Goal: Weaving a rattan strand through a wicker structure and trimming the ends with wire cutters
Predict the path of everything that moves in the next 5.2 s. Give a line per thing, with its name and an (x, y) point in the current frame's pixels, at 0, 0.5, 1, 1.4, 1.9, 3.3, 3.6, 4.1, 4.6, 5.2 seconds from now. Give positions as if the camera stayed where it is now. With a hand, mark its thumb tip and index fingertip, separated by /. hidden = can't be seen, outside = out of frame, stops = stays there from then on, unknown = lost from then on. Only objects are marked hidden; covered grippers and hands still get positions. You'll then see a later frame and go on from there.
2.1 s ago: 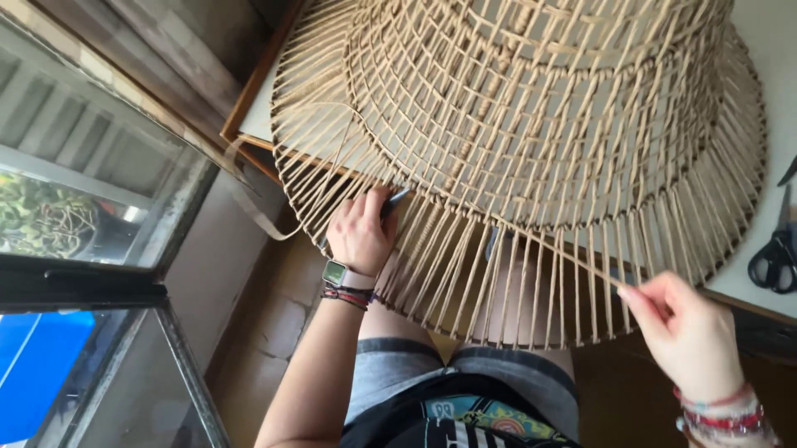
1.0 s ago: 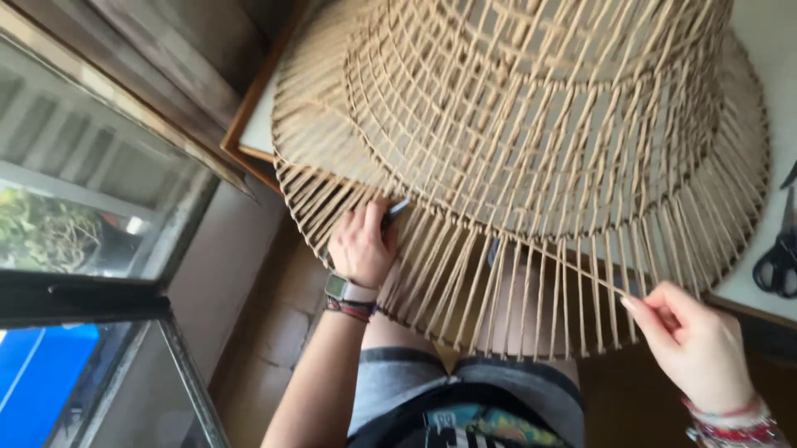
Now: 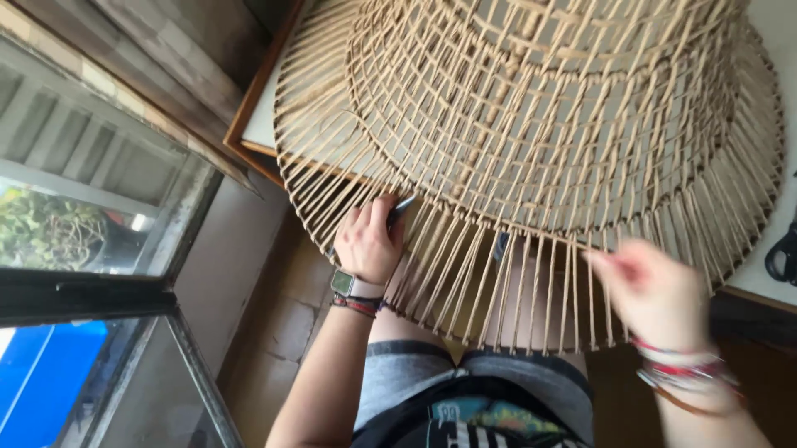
yellow and black needle-nose pliers: (391, 217) (310, 166) (287, 147) (374, 228) (394, 232) (333, 168) (322, 164) (421, 327) (344, 331) (296, 295)
long rattan strand: (548, 236) (505, 228) (502, 221) (537, 242) (515, 229) (479, 231) (510, 243) (528, 329) (482, 344) (431, 305)
left hand: (404, 209)/(393, 199) (323, 130)/(326, 125) (325, 141)/(347, 105) (402, 224)/(390, 201) (417, 232)/(394, 232) (350, 177)/(340, 170) (356, 166)/(335, 151) (457, 337)/(477, 328) (360, 337)/(386, 315) (329, 287)/(303, 260)
right hand: (591, 260)/(615, 279) (529, 241)/(547, 253) (531, 232)/(548, 270) (590, 265)/(608, 261) (500, 242)/(529, 236) (512, 263)/(519, 271) (545, 271)/(544, 261) (612, 360)/(606, 348) (592, 376)/(586, 373) (558, 340)/(549, 334)

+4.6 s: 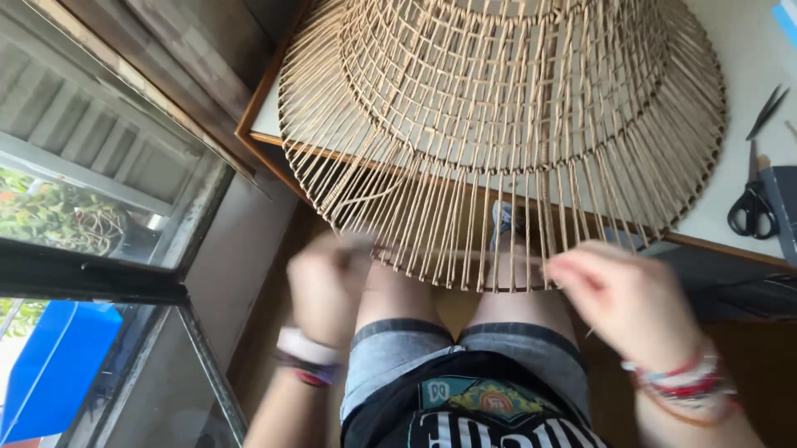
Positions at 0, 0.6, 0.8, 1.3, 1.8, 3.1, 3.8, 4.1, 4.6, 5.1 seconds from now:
yellow and black needle-nose pliers: (342, 255) (300, 226) (375, 256) (320, 225) (322, 230) (413, 240) (466, 226) (456, 214) (461, 205) (542, 264)
long rattan strand: (461, 255) (419, 233) (437, 247) (420, 216) (422, 211) (414, 176) (408, 161) (413, 165) (418, 166) (378, 137)
large woven wicker lampshade: (502, 81) (502, 81) (502, 81) (502, 81) (502, 81) (502, 81) (502, 81) (502, 81) (502, 81) (481, 87)
left hand: (356, 262)/(378, 240) (328, 217)/(305, 198) (376, 259)/(403, 243) (322, 230)/(337, 215) (328, 227)/(331, 224) (413, 196)/(414, 202) (382, 152)/(378, 146) (390, 138)/(393, 129) (405, 134)/(399, 125) (453, 190)/(464, 179)
right hand: (555, 270)/(551, 271) (528, 253)/(521, 252) (471, 257)/(467, 254) (501, 230)/(502, 223) (510, 224)/(516, 216) (433, 300)/(432, 243) (472, 276)/(462, 262) (460, 260)/(436, 245) (463, 241)/(441, 238) (555, 298)/(548, 284)

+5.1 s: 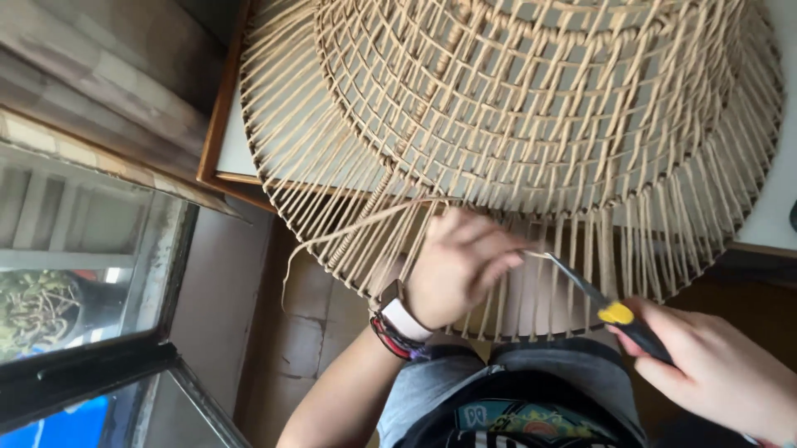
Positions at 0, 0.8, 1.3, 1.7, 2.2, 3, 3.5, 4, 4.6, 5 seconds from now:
yellow and black needle-nose pliers: (608, 309) (543, 255) (635, 281) (619, 302) (576, 258) (568, 252) (672, 279) (610, 253) (590, 242) (700, 251)
long rattan strand: (411, 204) (365, 222) (497, 207) (435, 206) (396, 212) (383, 218) (431, 200) (453, 196) (426, 201) (534, 209)
large woven wicker lampshade: (517, 100) (521, 95) (536, 97) (564, 97) (555, 94) (535, 94) (559, 90) (574, 91) (555, 90) (565, 88)
left hand: (525, 272)/(529, 244) (487, 202)/(470, 198) (493, 232)/(450, 183) (546, 251)/(539, 242) (506, 202)/(495, 213) (541, 244)/(504, 183) (591, 251)/(607, 224) (545, 217)/(532, 225) (566, 214)/(535, 212) (546, 233)/(501, 174)
right hand: (632, 354)/(619, 333) (559, 289)/(520, 292) (661, 320)/(676, 301) (647, 344)/(622, 328) (599, 288)/(563, 302) (595, 283)/(597, 285) (697, 318)/(686, 275) (637, 288)/(603, 300) (622, 275)/(598, 286) (731, 280)/(741, 261)

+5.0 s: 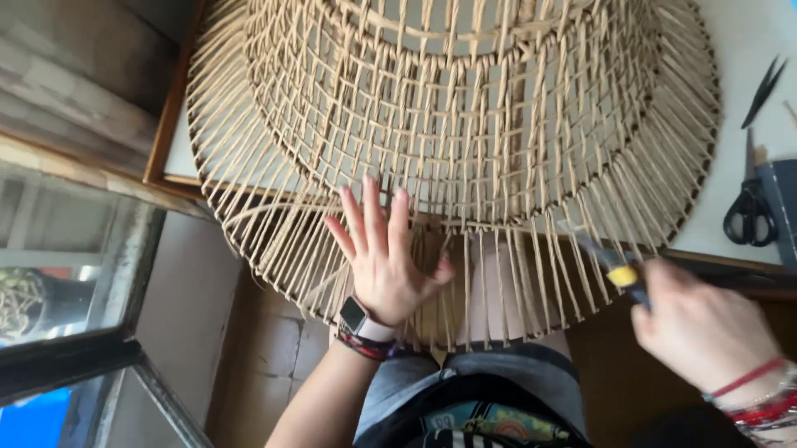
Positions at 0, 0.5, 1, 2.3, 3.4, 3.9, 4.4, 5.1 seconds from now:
yellow and black needle-nose pliers: (619, 274) (582, 296) (459, 289) (502, 296) (515, 257) (622, 283) (310, 257) (314, 234)
long rattan strand: (461, 224) (442, 254) (307, 197) (326, 202) (399, 218) (451, 228) (433, 238) (506, 241)
large woven wicker lampshade: (458, 109) (438, 121) (413, 119) (421, 120) (437, 121) (438, 119) (425, 128) (439, 120)
left hand: (451, 251)/(398, 192) (378, 253)/(341, 180) (376, 226)/(368, 231) (442, 252)/(423, 242) (425, 258)/(375, 201) (407, 262)/(394, 219) (326, 249)/(317, 238) (329, 225)/(311, 235)
right hand: (644, 304)/(655, 286) (595, 327)/(591, 301) (473, 333)/(442, 326) (511, 332)/(508, 317) (557, 264)/(556, 249) (638, 323)/(627, 303) (481, 254)/(496, 229) (583, 266)/(613, 282)

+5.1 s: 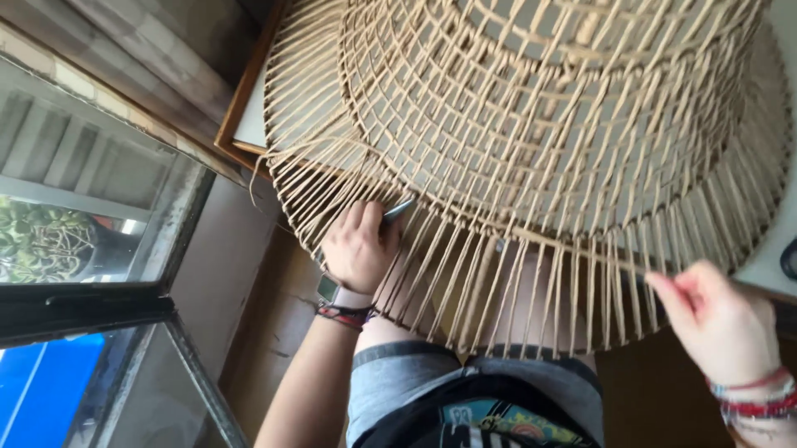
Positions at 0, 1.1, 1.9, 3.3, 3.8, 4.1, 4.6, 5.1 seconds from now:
long rattan strand: (573, 250) (471, 220) (547, 245) (528, 239) (539, 244) (574, 251) (563, 247) (534, 240)
right hand: (649, 284)/(680, 303) (489, 296)/(500, 285) (609, 270)/(588, 254) (543, 274)/(562, 239) (565, 265)/(575, 249) (625, 279)/(649, 292) (606, 267)/(632, 286) (568, 258)/(596, 290)

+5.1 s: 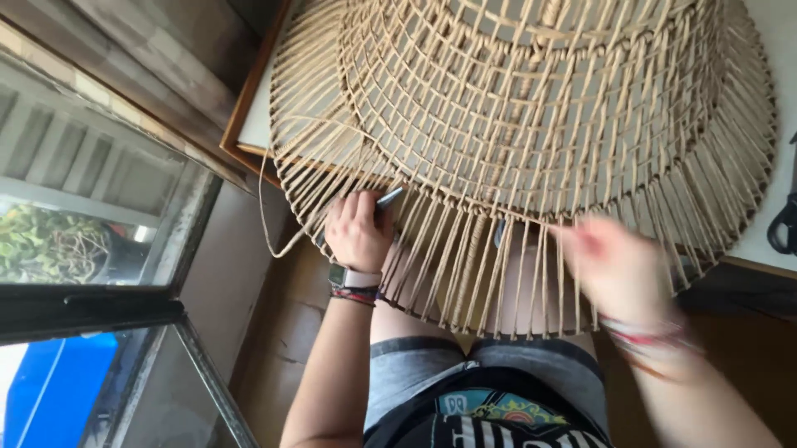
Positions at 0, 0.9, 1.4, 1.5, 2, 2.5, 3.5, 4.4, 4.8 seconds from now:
yellow and black needle-nose pliers: (377, 205) (379, 205) (376, 208) (375, 205) (375, 209) (377, 208) (316, 151) (377, 224) (377, 225)
long rattan strand: (523, 218) (509, 220) (515, 221) (490, 212) (514, 217) (503, 214) (505, 214) (518, 220) (513, 213)
left hand: (390, 199)/(381, 202) (391, 207)/(379, 201) (392, 200)/(381, 203) (389, 199)/(378, 199) (391, 201)/(379, 204) (389, 206)/(379, 201) (347, 153)/(353, 146) (401, 220)/(379, 210) (397, 226)/(377, 222)
right hand: (556, 233)/(584, 263) (499, 239)/(514, 225) (511, 252)/(526, 218) (496, 218)/(518, 230) (515, 239)/(546, 233) (496, 232)/(508, 218) (540, 244)/(545, 243) (570, 246)/(589, 234) (496, 229)/(528, 217)

